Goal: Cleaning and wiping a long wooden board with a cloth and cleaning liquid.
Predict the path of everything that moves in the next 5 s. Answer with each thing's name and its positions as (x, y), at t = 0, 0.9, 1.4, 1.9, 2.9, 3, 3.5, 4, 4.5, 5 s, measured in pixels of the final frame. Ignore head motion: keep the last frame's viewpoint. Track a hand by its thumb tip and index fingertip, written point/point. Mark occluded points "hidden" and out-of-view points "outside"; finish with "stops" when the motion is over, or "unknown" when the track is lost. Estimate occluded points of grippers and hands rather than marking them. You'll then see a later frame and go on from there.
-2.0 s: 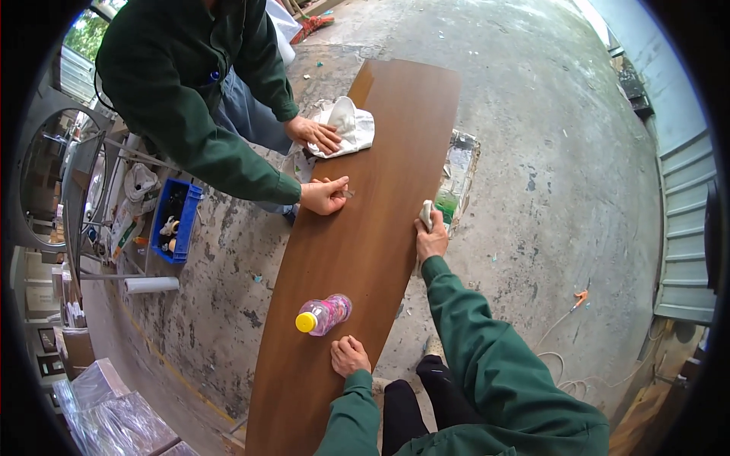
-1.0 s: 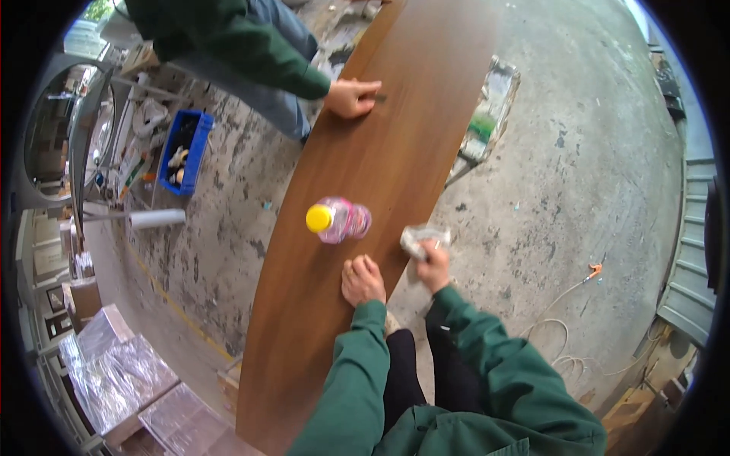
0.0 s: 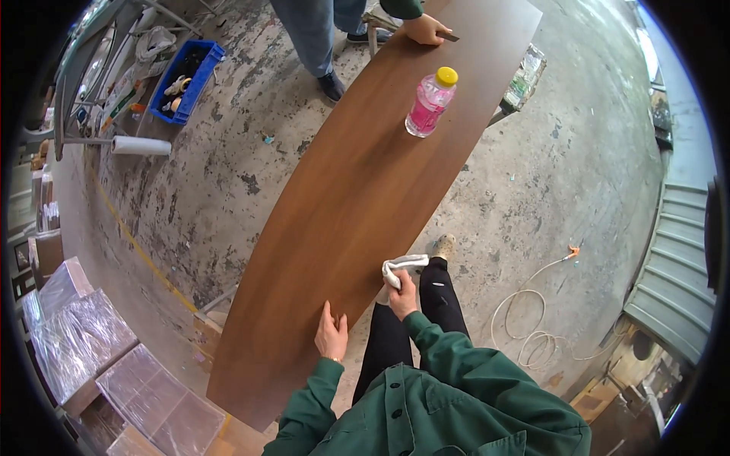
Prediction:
off-white wiping cloth: (398, 268) (460, 175) (423, 232) (327, 371) (511, 331) (518, 326) (523, 316) (563, 227) (566, 195) (574, 121)
left hand: (345, 318)/(328, 303) (382, 341)/(345, 335) (357, 362)/(332, 350) (332, 416)/(324, 415) (395, 375)/(394, 369) (409, 370)/(402, 366) (447, 338)/(434, 341) (448, 253)/(442, 251) (468, 198)/(463, 204) (436, 88)/(396, 86)
right hand: (392, 277)/(393, 273) (451, 173)/(460, 161) (415, 226)/(424, 210) (336, 386)/(328, 376) (505, 340)/(510, 333) (511, 336)/(516, 329) (516, 323)/(521, 317) (559, 236)/(561, 232) (565, 202)/(566, 199) (574, 117)/(572, 114)

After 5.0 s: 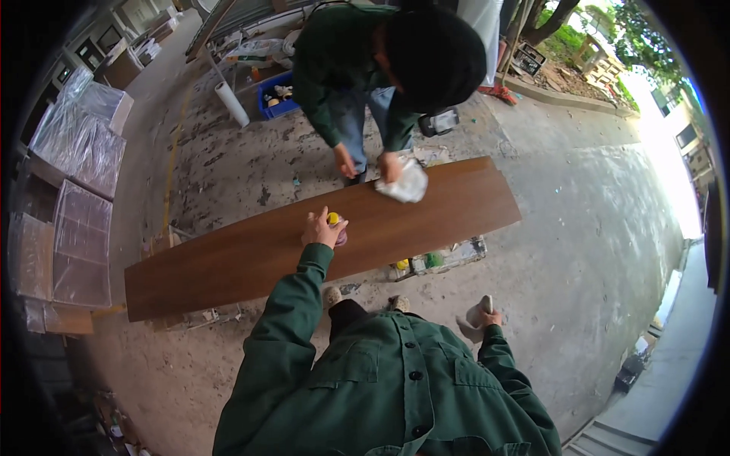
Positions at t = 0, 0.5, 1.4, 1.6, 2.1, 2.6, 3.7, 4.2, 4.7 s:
off-white wiping cloth: (479, 312) (480, 332) (483, 308) (479, 297) (458, 282) (367, 294) (252, 248) (299, 259) (170, 252)
pink bottle with yellow cap: (336, 230) (339, 231) (306, 307) (291, 322) (284, 309) (223, 367) (167, 352) (151, 338) (151, 366)
left hand: (341, 222)/(323, 208) (345, 226)/(331, 218) (304, 303)/(288, 307) (290, 316)/(277, 325) (269, 316)/(263, 324) (219, 370)/(214, 375) (164, 357)/(160, 362) (145, 343)/(142, 345) (144, 371)/(142, 374)
right hand: (481, 309)/(483, 307) (474, 334)/(478, 334) (479, 310)/(482, 308) (476, 297)/(480, 294) (452, 283)/(457, 280) (366, 304)/(367, 297) (245, 240)/(261, 237) (288, 255)/(302, 259) (169, 267)/(171, 258)

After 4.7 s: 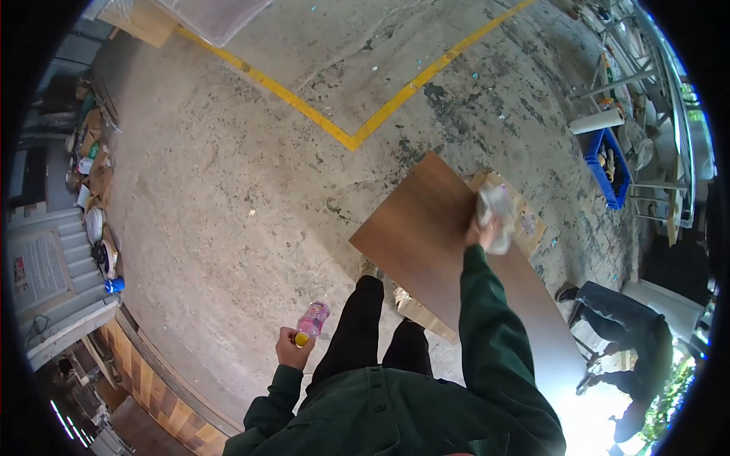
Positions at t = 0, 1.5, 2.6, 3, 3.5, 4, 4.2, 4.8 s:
off-white wiping cloth: (495, 218) (413, 331) (435, 396) (443, 395) stops
pink bottle with yellow cap: (311, 323) (288, 316) (447, 345) stops
left hand: (309, 343)/(293, 340) (286, 329)/(273, 329) (452, 342)/(451, 332) (454, 341)/(452, 331) (449, 344)/(448, 335) (444, 342)/(444, 333) stops
right hand: (469, 220)/(480, 211) (417, 324)/(421, 324) (431, 398)/(427, 397) (441, 396)/(437, 394) stops

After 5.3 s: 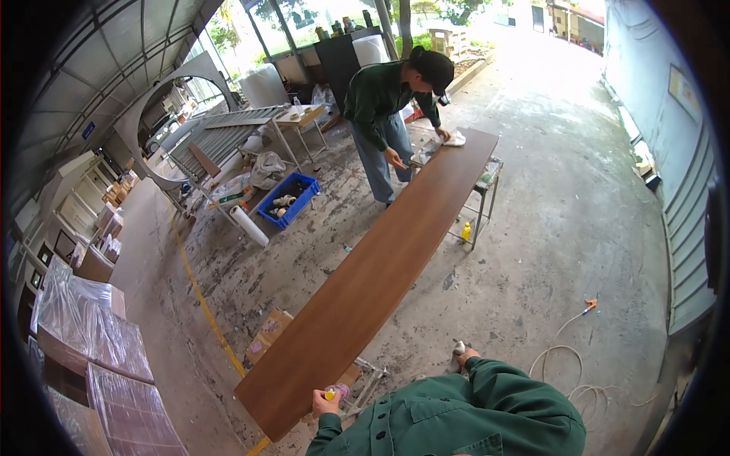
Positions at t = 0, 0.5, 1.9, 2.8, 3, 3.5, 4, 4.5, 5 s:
off-white wiping cloth: (459, 351) (460, 354) (459, 352) (461, 351) (460, 350) (460, 350) (456, 346) (427, 331) (440, 301)
pink bottle with yellow cap: (336, 393) (336, 392) hidden (337, 392) (336, 392) (336, 393) (365, 381) (405, 340) (418, 308)
right hand: (454, 357)/(462, 357) (454, 358)/(464, 360) (455, 357)/(463, 357) (456, 356)/(463, 355) (456, 356)/(463, 355) (456, 355)/(462, 355) (463, 348)/(460, 344) (422, 344)/(410, 330) (417, 315)/(419, 300)

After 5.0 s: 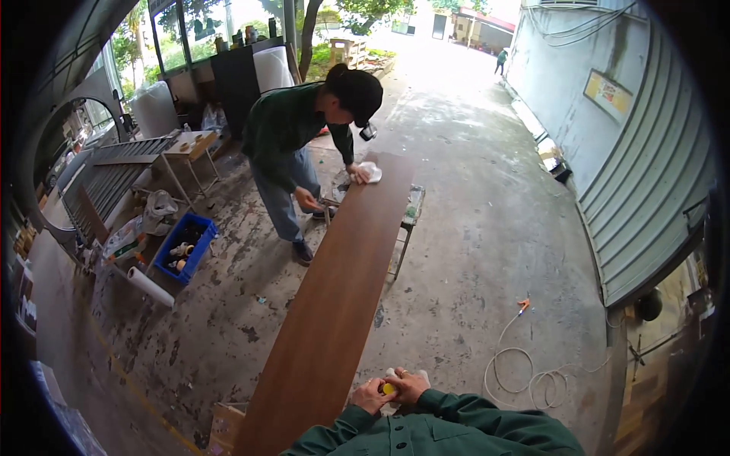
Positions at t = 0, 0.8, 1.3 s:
off-white wiping cloth: (408, 377) (438, 358) (413, 340)
pink bottle with yellow cap: (389, 391) (417, 355) (396, 336)
left hand: (397, 392)/(384, 385) (358, 311)/(354, 311) (354, 315)/(352, 315)
right hand: (389, 398)/(385, 382) (420, 361)/(423, 352) (399, 342)/(400, 335)

